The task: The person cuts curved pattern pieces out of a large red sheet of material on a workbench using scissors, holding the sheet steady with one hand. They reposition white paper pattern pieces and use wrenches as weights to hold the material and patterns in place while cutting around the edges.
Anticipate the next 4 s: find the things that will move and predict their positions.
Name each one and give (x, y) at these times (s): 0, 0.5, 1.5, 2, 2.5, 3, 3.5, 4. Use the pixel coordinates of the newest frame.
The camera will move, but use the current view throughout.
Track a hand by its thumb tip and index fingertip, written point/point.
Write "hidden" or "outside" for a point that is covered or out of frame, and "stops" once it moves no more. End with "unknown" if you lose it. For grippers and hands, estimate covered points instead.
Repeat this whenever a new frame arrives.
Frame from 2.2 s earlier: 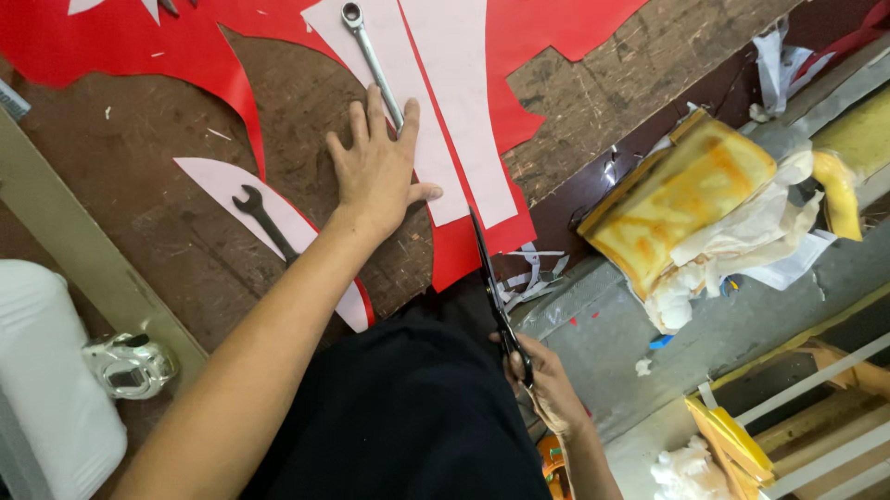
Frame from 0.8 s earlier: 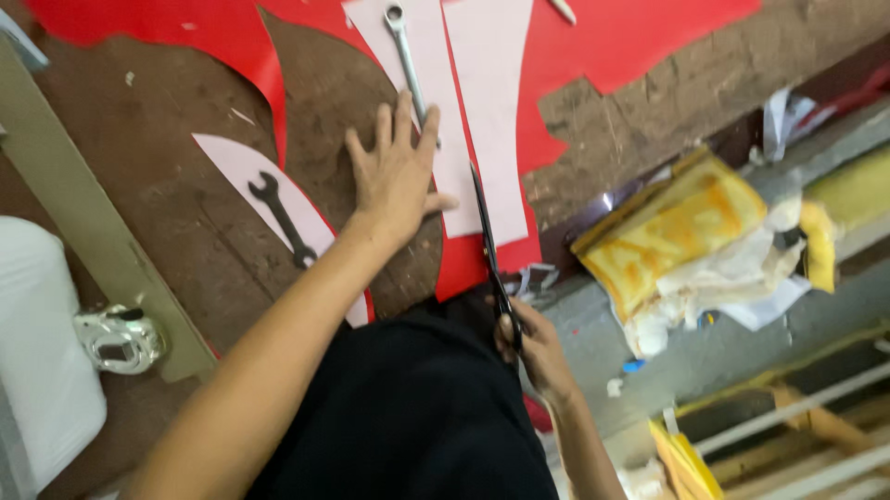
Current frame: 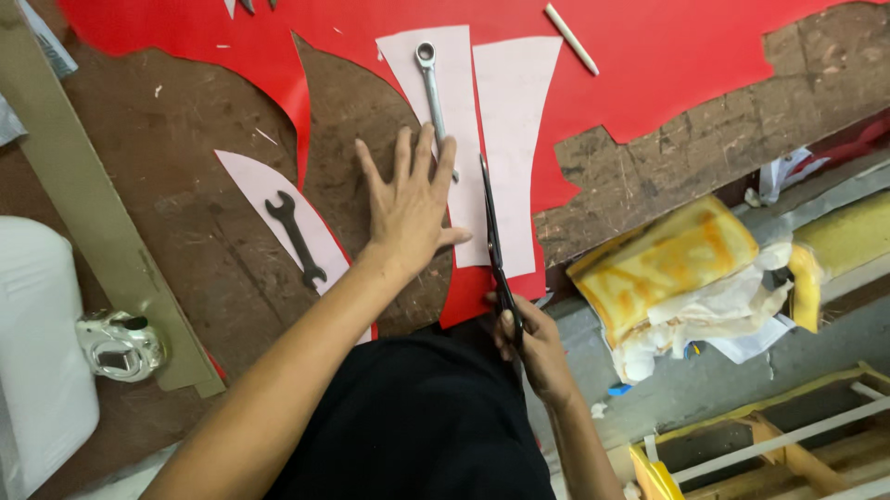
black tailor scissors: (498, 261) (494, 246) (489, 201) (486, 175) (483, 158) (491, 164) (560, 57) (541, 44)
left hand: (464, 238)/(447, 137) (462, 199)/(447, 88) (462, 199)/(440, 85) (463, 205)/(441, 90) stops
right hand: (502, 312)/(487, 298) (501, 297)/(490, 286) (493, 255)/(484, 248) (491, 233)/(479, 228) (488, 213)/(477, 206) (504, 219)/(487, 218) (629, 58)/(598, 61) (633, 21)/(586, 31)

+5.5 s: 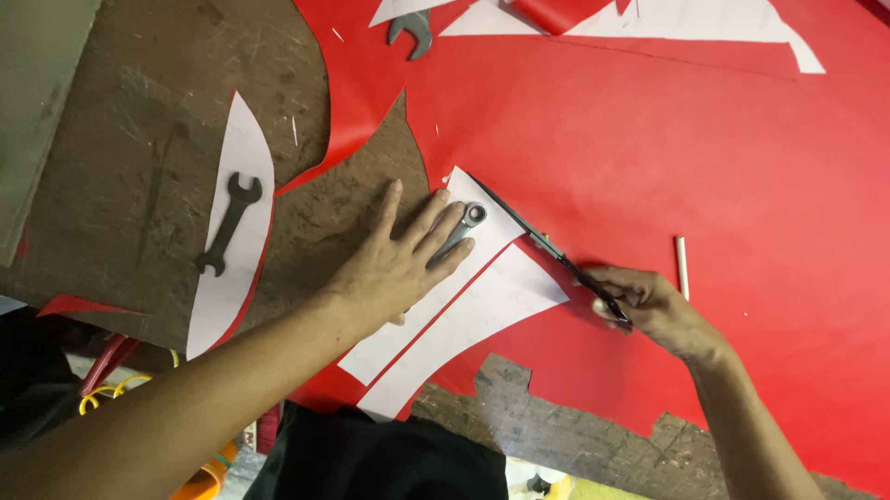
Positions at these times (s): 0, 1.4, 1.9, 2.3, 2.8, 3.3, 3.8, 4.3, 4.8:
black tailor scissors: (551, 249) (509, 201) (560, 350) (421, 477) (456, 443) (446, 428) (445, 452) (443, 449) (458, 450)
left hand: (398, 315)/(470, 234) (395, 316)/(469, 236) (397, 309)/(473, 228) (399, 308)/(477, 226) (403, 302)/(480, 218) (403, 301)/(480, 218) (404, 304)/(423, 242) (371, 339)/(377, 311) (343, 356)/(342, 328)
right hand: (607, 309)/(576, 276) (549, 254)/(538, 228) (589, 433)/(545, 403) outside (485, 498)/(468, 482) (489, 492)/(464, 455) outside/(458, 477) (481, 499)/(458, 478) outside/(470, 485)

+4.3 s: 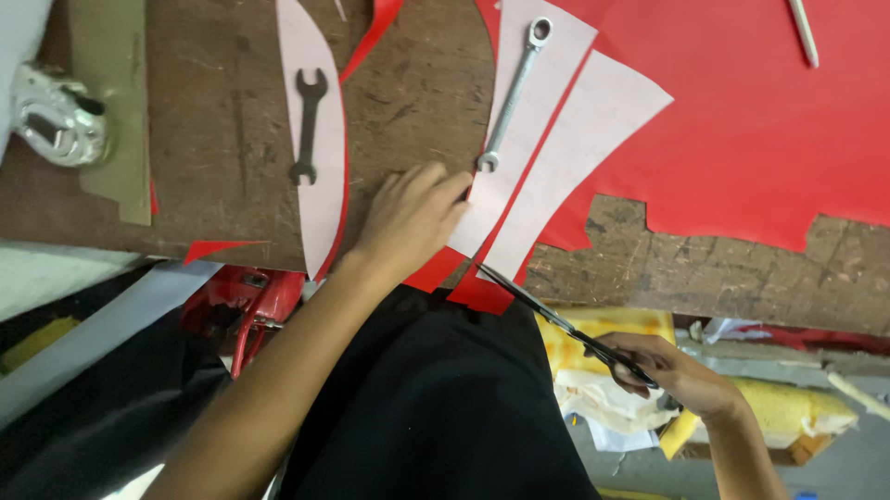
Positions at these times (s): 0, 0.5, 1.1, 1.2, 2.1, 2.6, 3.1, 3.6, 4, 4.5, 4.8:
black tailor scissors: (567, 328) (583, 325) (557, 313) (553, 310) (530, 298) (521, 288) (513, 336) (550, 308) (459, 262) (465, 209) (473, 193)
left hand: (468, 207)/(467, 176) (445, 248)/(435, 224) (467, 227)/(472, 182) (468, 226)/(471, 185) (466, 224)/(473, 183) (463, 225)/(475, 180) (462, 224)/(469, 190) (394, 305)/(417, 288) (433, 114)/(446, 94) (485, 18)/(483, 17) (494, 48)/(488, 63)
right hand: (623, 363)/(592, 351) (625, 372)/(606, 355) (613, 356)/(579, 335) (609, 352)/(580, 329) (592, 346)/(564, 315) (579, 332)/(555, 305) (576, 369)/(548, 344) (579, 364)/(556, 345) (458, 329)/(436, 306) (461, 264)/(439, 246) (469, 248)/(447, 233)

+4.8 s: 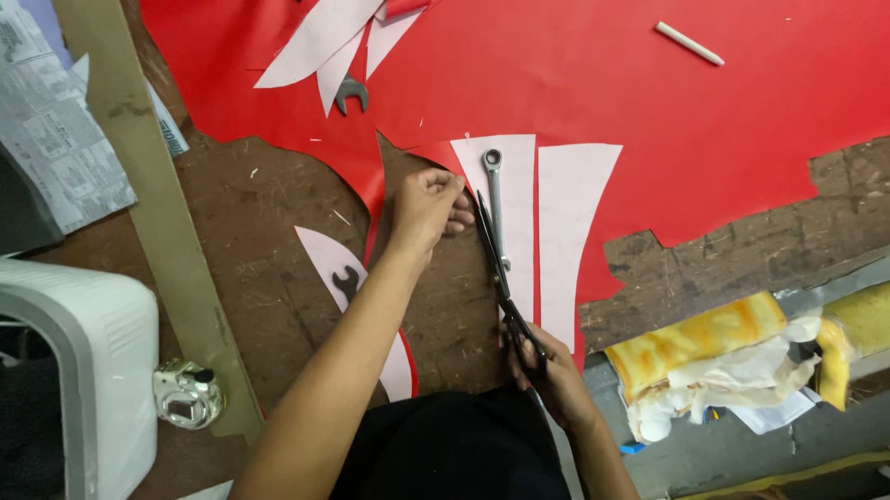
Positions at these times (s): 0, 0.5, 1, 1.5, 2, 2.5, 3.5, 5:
black tailor scissors: (502, 289) (510, 293) (509, 294) (509, 281) (513, 285) (505, 259) (616, 281) (525, 431)
red triangular scrap: (441, 156) (438, 155) (438, 154) (438, 155) (436, 153) (436, 155) (398, 241) (401, 248)
left hand: (462, 176)/(463, 186) (457, 174)/(461, 187) (455, 174)/(459, 188) (456, 174)/(460, 187) (449, 172)/(453, 186) (451, 175)/(455, 188) (424, 273)/(418, 271) (501, 294)/(500, 243)
right hand: (523, 339)/(498, 329) (540, 356)/(517, 346) (530, 347)/(512, 333) (532, 333)/(515, 320) (536, 335)/(517, 323) (524, 306)/(511, 295) (628, 336)/(602, 319) (543, 497)/(530, 467)

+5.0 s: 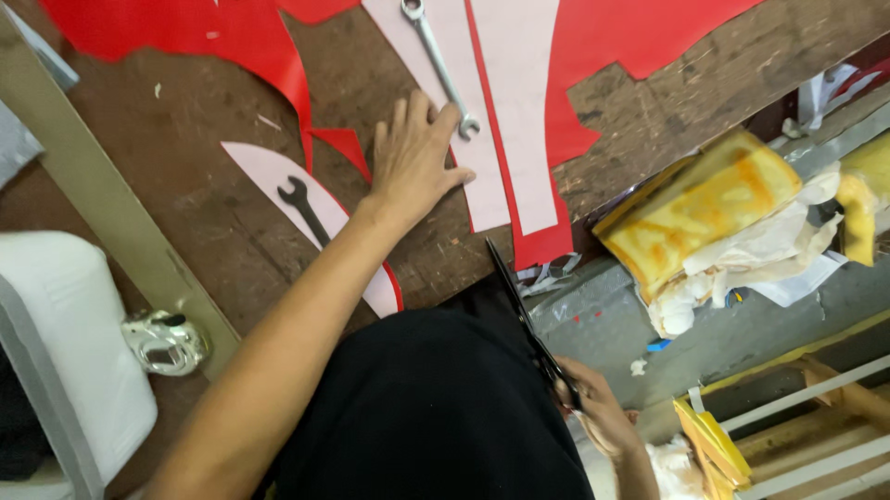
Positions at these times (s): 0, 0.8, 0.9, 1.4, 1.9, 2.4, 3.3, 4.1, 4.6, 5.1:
black tailor scissors: (528, 326) (499, 319) (494, 317) (505, 325) (493, 303) (489, 299) (490, 284) (488, 256) (485, 234) (487, 213)
left hand: (468, 180)/(454, 121) (471, 193)/(459, 117) (471, 193)/(458, 116) (471, 191)/(460, 111) (471, 192)/(458, 116) (473, 194)/(459, 113) (452, 132)/(435, 90) (449, 111)/(430, 73) (436, 95)/(420, 64) (438, 102)/(421, 68)
right hand: (555, 383)/(539, 360) (517, 373)/(498, 355) (514, 373)/(495, 352) (521, 373)/(500, 354) (500, 358)/(490, 335) (496, 353)/(488, 331) (498, 332)/(492, 311) (502, 312)/(492, 294) (506, 292)/(493, 274) (511, 268)/(496, 255)

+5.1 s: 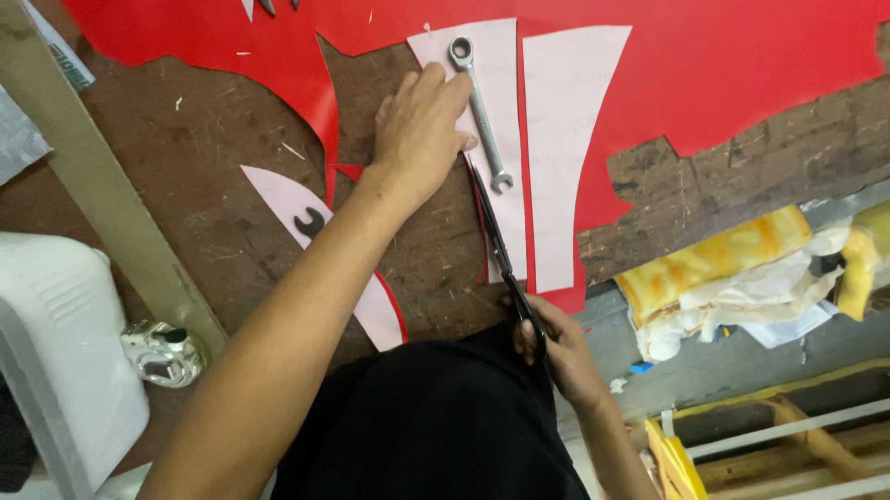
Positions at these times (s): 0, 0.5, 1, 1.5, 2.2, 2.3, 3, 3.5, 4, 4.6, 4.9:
black tailor scissors: (505, 268) (501, 251) (537, 326) (658, 284) (757, 58) (758, 31) (768, 36) stops
white flared paper pattern: (495, 139) (495, 139) (495, 139) (495, 139) (481, 145) (484, 147) (427, 158) (425, 172) stops
silver ratchet wrench: (481, 117) (481, 117) (481, 117) (481, 117) (472, 116) (469, 113) (445, 133) stops
left hand: (471, 145)/(458, 109) (463, 127)/(451, 115) (467, 220)/(463, 181) (490, 254)/(494, 215) (485, 146)/(427, 106) (488, 141)/(435, 103) (419, 160)/(404, 165) (548, 271)/(545, 229) (551, 296)/(547, 246) (545, 303)/(545, 245) (543, 303)/(545, 248)
right hand: (520, 321)/(505, 300) (520, 310)/(508, 289) (590, 386)/(564, 361) (654, 332)/(633, 308) (711, 133)/(742, 103) (717, 118)/(751, 83) (578, 172)/(596, 105) (579, 142)/(590, 67) (571, 162)/(578, 87) (568, 173)/(581, 97) (568, 171)/(580, 95)

